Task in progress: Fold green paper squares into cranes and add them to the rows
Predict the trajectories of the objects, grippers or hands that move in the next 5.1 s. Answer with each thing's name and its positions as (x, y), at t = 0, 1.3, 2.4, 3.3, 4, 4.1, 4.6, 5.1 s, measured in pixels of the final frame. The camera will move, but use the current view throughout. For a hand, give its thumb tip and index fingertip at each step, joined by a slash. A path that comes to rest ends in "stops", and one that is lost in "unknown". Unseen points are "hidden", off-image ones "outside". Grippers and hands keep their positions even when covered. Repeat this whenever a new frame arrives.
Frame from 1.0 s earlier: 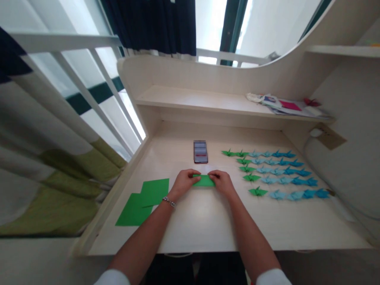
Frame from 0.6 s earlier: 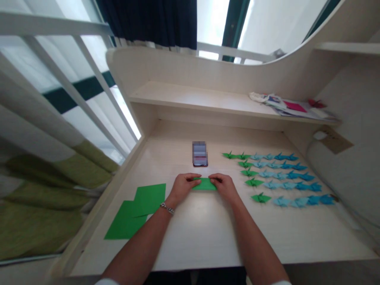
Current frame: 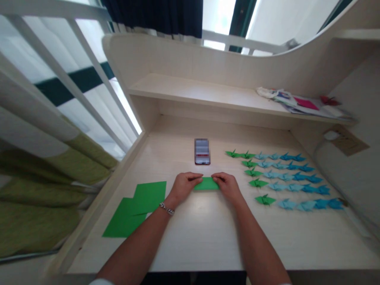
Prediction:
folded green paper: (207, 184) (203, 189) (201, 194) (203, 190) (201, 185) (202, 184) (208, 178) (207, 176)
left hand: (202, 180)/(203, 176) (205, 182)/(205, 185) (205, 180)/(205, 182) (203, 177)/(203, 179) (199, 174)/(198, 174) (200, 174)/(199, 173) (206, 181)/(205, 188) (205, 180)/(204, 186)
right hand: (215, 179)/(211, 177) (210, 180)/(210, 176) (207, 183)/(207, 180) (209, 177)/(209, 178) (204, 182)/(203, 185) (205, 181)/(204, 184) (212, 176)/(210, 181) (210, 178)/(209, 183)

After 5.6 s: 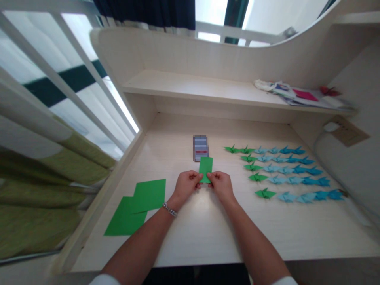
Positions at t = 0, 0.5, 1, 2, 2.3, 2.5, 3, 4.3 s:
folded green paper: (205, 169) (203, 170) (203, 171) (197, 187) (202, 188) (202, 188) (198, 183) (203, 183)
left hand: (203, 175)/(201, 181) (201, 172)/(200, 179) (202, 173)/(200, 180) (196, 171)/(193, 166) (203, 177)/(201, 176) (203, 176)/(202, 179) (196, 171)/(195, 173) (203, 179)/(203, 179)
right hand: (207, 174)/(207, 179) (205, 177)/(206, 183) (204, 178)/(206, 183) (202, 188)/(205, 192) (204, 183)/(205, 186) (205, 182)/(204, 185) (210, 183)/(209, 184) (210, 178)/(209, 178)

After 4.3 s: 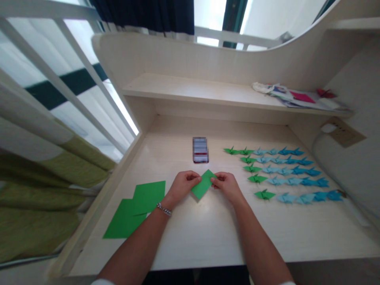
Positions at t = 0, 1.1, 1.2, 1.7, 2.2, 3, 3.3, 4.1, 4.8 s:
folded green paper: (203, 184) (199, 191) stops

